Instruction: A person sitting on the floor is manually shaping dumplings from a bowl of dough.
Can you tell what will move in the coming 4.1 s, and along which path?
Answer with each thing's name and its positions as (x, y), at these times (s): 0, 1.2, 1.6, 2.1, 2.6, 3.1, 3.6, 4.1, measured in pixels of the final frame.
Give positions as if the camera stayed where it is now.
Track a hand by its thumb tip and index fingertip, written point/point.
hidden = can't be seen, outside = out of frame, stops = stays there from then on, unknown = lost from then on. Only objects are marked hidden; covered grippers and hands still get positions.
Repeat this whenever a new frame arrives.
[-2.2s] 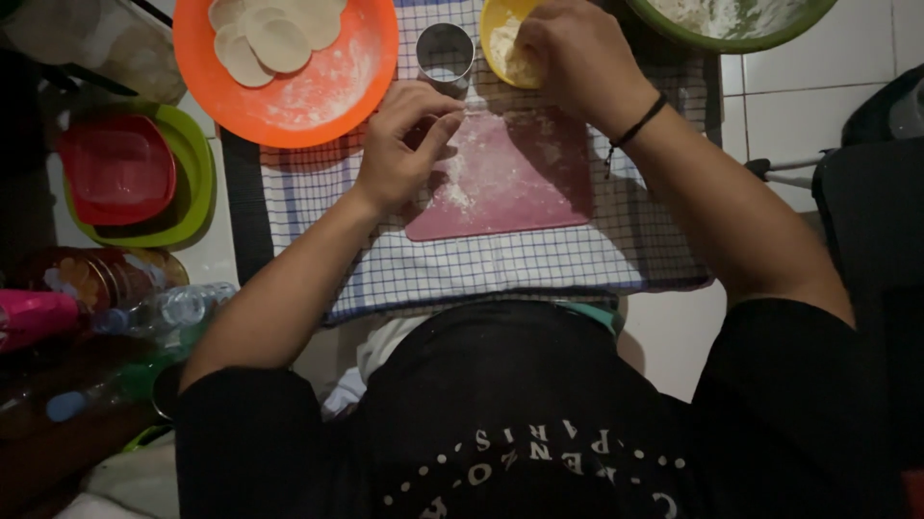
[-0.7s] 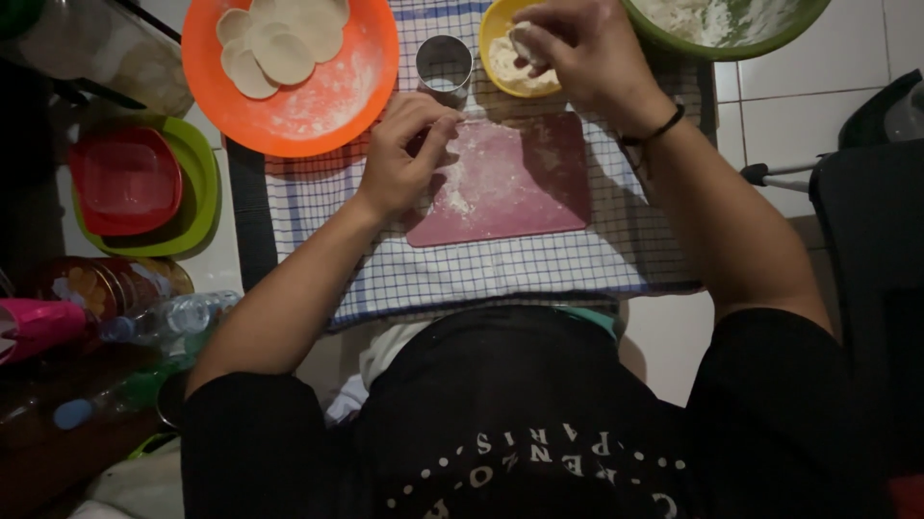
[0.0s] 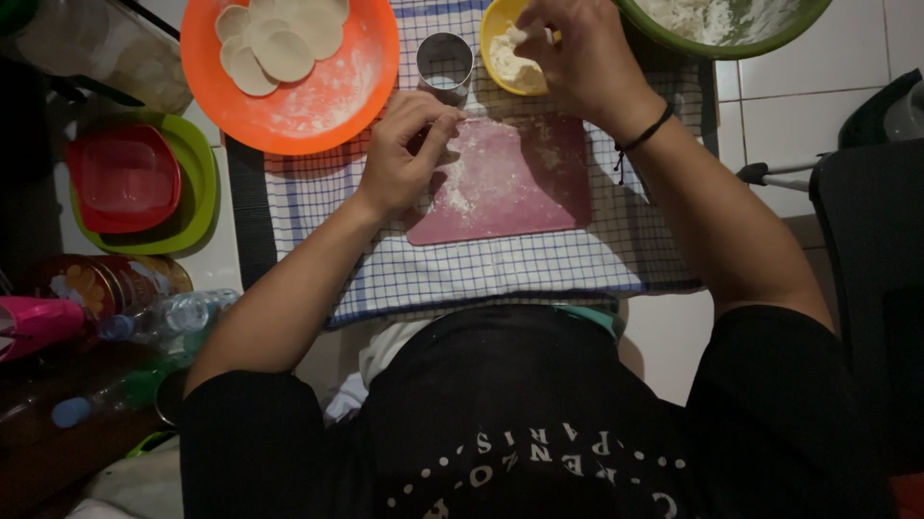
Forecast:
small piece of white dough: (540, 39) (537, 30) (486, 141) (478, 141) (480, 141) (469, 140) (481, 146) (476, 150)
right hand: (522, 41)/(524, 28) (525, 42)/(513, 32) (477, 165)/(461, 141) (476, 169)/(455, 130) (475, 152)/(459, 142) (480, 136)/(453, 132) (476, 152)/(461, 152) (473, 157)/(454, 152)

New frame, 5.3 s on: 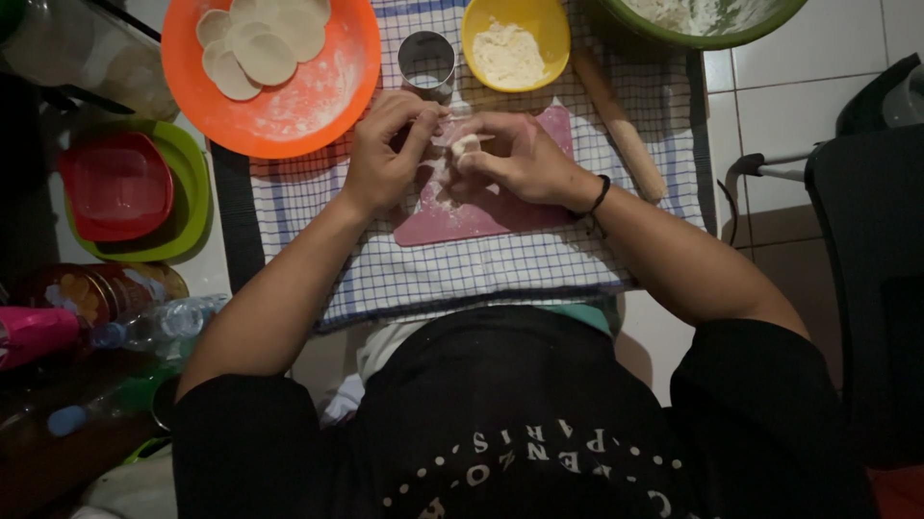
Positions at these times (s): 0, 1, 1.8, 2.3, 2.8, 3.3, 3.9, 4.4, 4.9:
left hand: (434, 119)/(443, 115) (438, 118)/(447, 117) (436, 120)/(444, 116) (436, 120)/(445, 119) (435, 121)/(444, 117) (436, 119)/(444, 118) (436, 118)/(446, 114) (449, 132)/(449, 118) (440, 122)/(447, 115)
right hand: (461, 167)/(452, 149) (459, 158)/(447, 163) (473, 127)/(455, 143) (464, 144)/(441, 141) (463, 146)/(439, 142) (481, 114)/(433, 119) (466, 149)/(440, 128) (458, 155)/(442, 135) (461, 147)/(438, 136)

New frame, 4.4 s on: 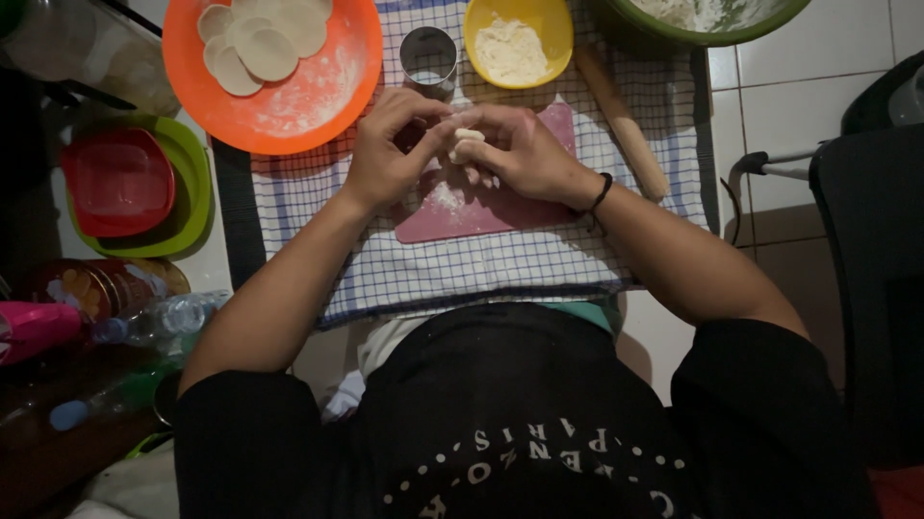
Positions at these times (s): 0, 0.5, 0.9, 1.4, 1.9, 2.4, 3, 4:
left hand: (450, 129)/(449, 115) (440, 119)/(448, 112) (450, 129)/(450, 114) (448, 130)/(449, 114) (433, 117)/(446, 114) stops
right hand: (458, 153)/(443, 132) (462, 144)/(438, 133) (461, 139)/(437, 127) (467, 151)/(437, 130) (471, 164)/(443, 137) (466, 168)/(441, 143) (465, 162)/(448, 153) (470, 142)/(446, 127)

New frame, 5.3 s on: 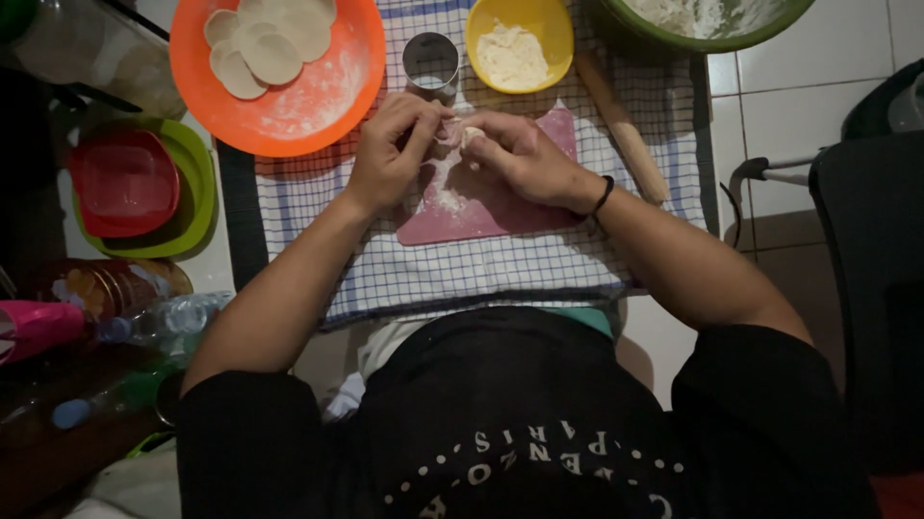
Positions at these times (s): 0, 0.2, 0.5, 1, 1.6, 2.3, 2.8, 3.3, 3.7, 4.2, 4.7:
right hand: (470, 146)/(452, 144) (469, 147)/(439, 115) (468, 155)/(452, 134) (466, 176)/(448, 147) (464, 163)/(442, 137) (468, 158)/(446, 144) (469, 145)/(458, 167) (467, 149)/(455, 157) (462, 167)/(451, 139) (466, 169)/(442, 145) (467, 161)/(452, 164)

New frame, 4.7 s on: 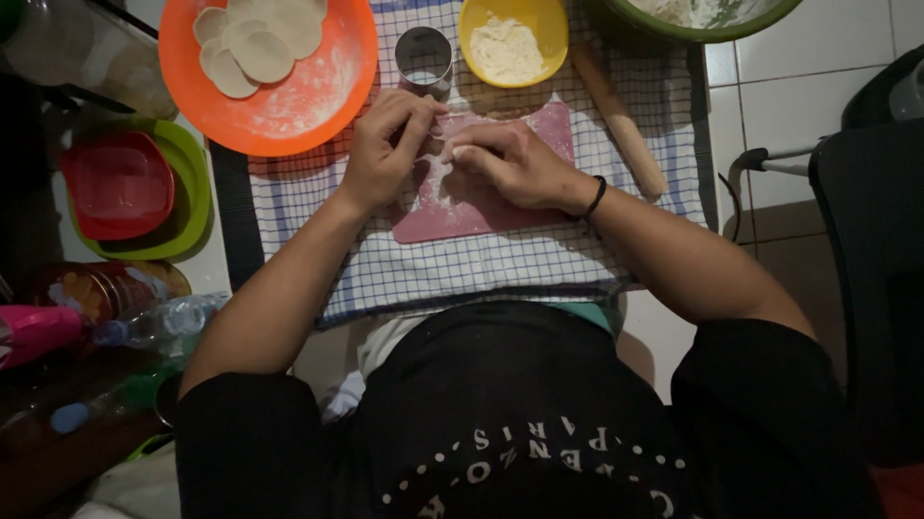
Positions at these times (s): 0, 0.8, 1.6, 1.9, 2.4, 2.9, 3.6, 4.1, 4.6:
right hand: (462, 156)/(447, 160) (457, 160)/(435, 125) (466, 171)/(433, 116) (468, 170)/(433, 122) (467, 154)/(447, 153) (469, 132)/(441, 145) (461, 155)/(437, 154) (457, 174)/(440, 145) (459, 153)/(433, 136)

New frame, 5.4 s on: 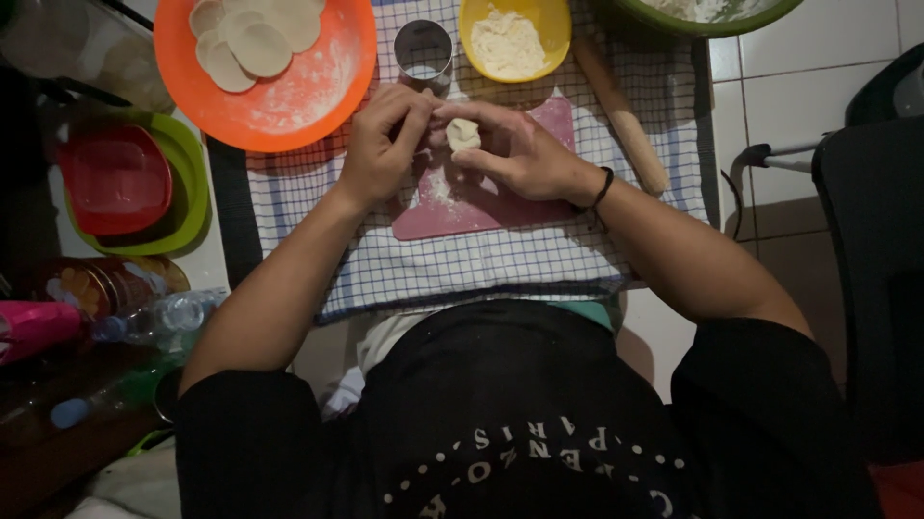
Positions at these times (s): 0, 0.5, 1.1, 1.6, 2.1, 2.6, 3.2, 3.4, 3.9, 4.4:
right hand: (461, 163)/(435, 117) (464, 149)/(446, 143) (463, 162)/(435, 137) (463, 161)/(442, 144) (460, 169)/(444, 153) (465, 167)/(445, 148) (464, 150)/(440, 143) (461, 146)/(440, 139) (460, 152)/(438, 134) (466, 142)/(436, 130)

